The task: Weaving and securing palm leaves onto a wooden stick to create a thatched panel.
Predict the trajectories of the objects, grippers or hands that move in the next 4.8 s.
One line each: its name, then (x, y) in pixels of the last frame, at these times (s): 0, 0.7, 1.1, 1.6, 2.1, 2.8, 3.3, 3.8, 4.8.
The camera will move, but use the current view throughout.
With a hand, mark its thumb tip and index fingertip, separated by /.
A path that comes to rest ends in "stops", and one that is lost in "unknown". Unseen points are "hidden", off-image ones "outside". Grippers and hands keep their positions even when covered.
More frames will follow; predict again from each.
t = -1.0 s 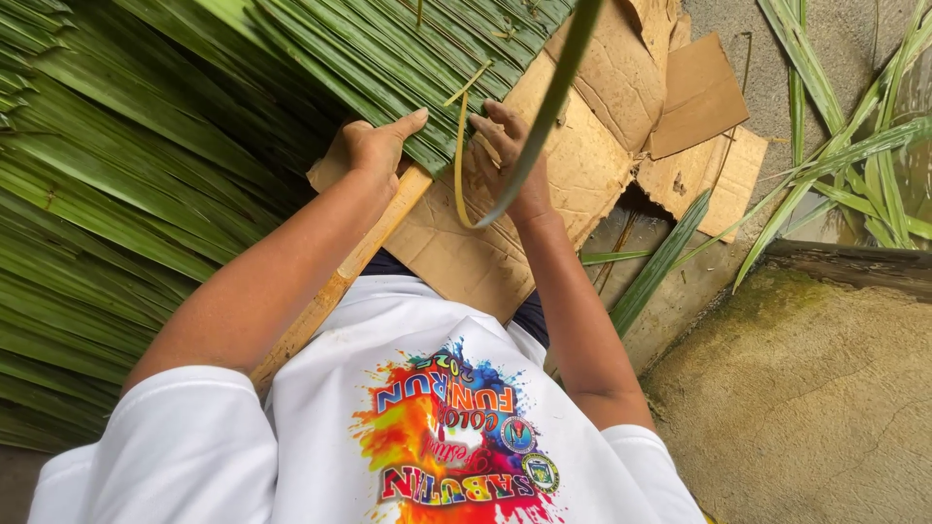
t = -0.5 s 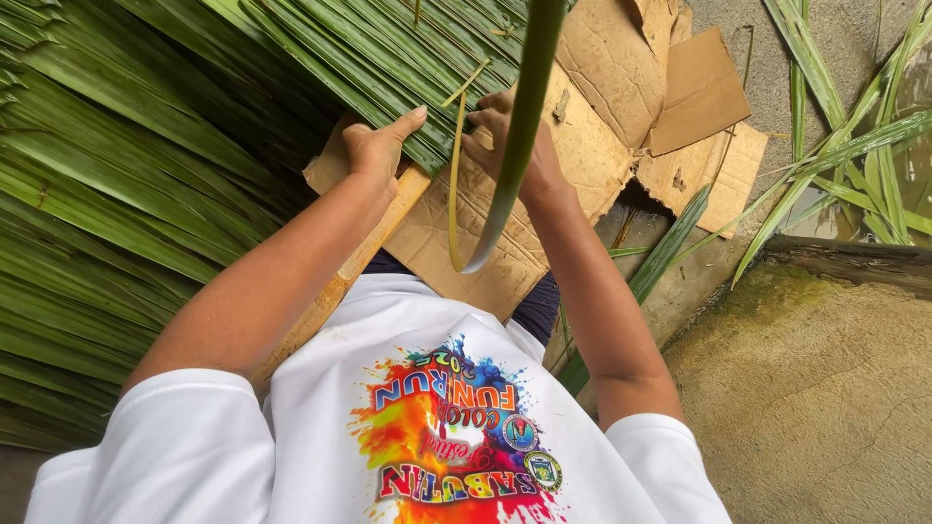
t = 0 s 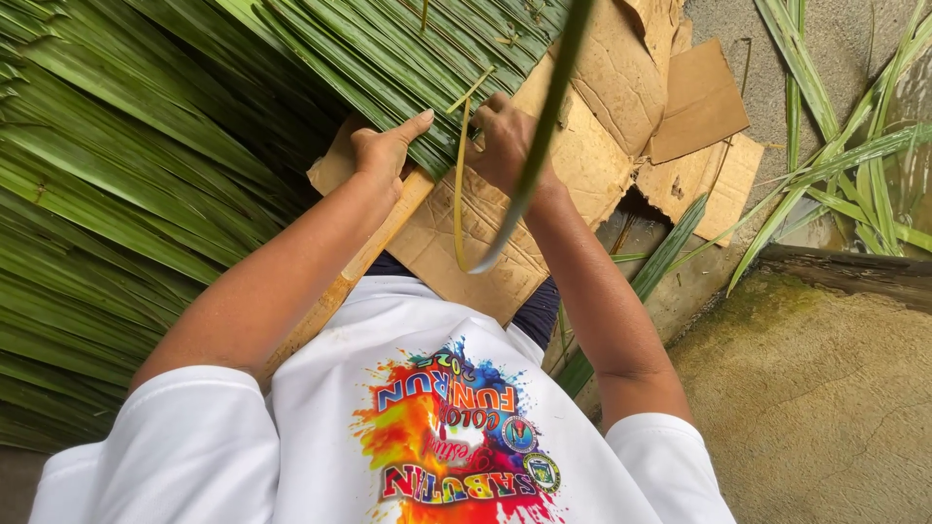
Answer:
long thin green binding strip: (536, 157) (436, 140) (529, 127) (298, 157) (560, 97) (622, 122) (503, 154) (618, 97) (642, 133)
left hand: (431, 114)/(369, 133) (433, 114)/(383, 130) (428, 116)/(376, 137) (426, 116)/(378, 136) (430, 111)/(393, 128) (432, 109)/(397, 128) (436, 108)/(395, 124) (420, 128)/(373, 139) (430, 113)/(391, 125)
right hand: (470, 139)/(474, 122) (461, 138)/(476, 124) (456, 107)/(483, 117) (445, 93)/(477, 107) (443, 188)/(477, 113) (441, 186)/(476, 116) (470, 160)/(474, 153) (436, 128)/(451, 138) (439, 111)/(452, 115)

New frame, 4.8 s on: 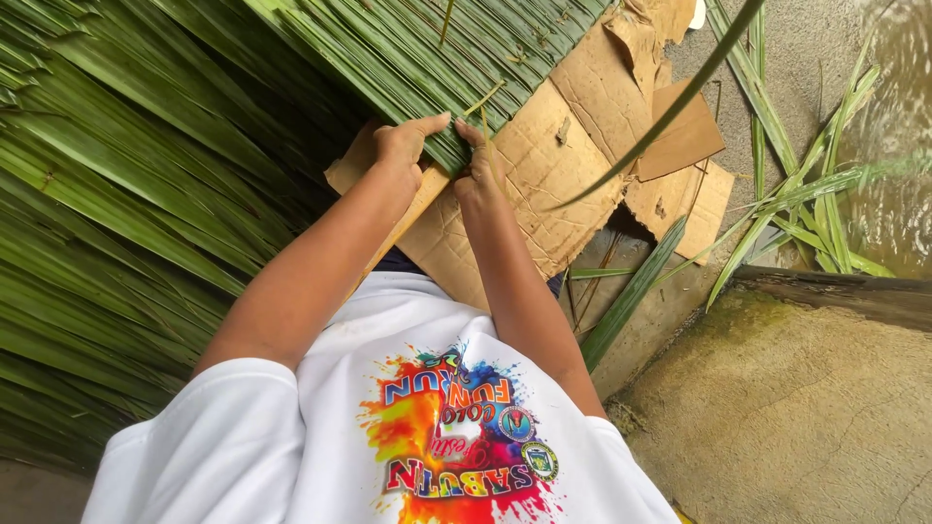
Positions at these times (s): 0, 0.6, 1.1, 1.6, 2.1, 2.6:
long thin green binding strip: (641, 146) (610, 101) (580, 96) (637, 140) (657, 160) (649, 41)
left hand: (448, 121)/(406, 132) (455, 118)/(407, 128) (458, 99)/(405, 119) (451, 119)/(416, 130) stops
right hand: (457, 119)/(466, 125) (447, 112)/(452, 124) (446, 125)/(450, 112) (525, 86)/(524, 73) (444, 26)/(445, 34) (537, 94)/(541, 91)

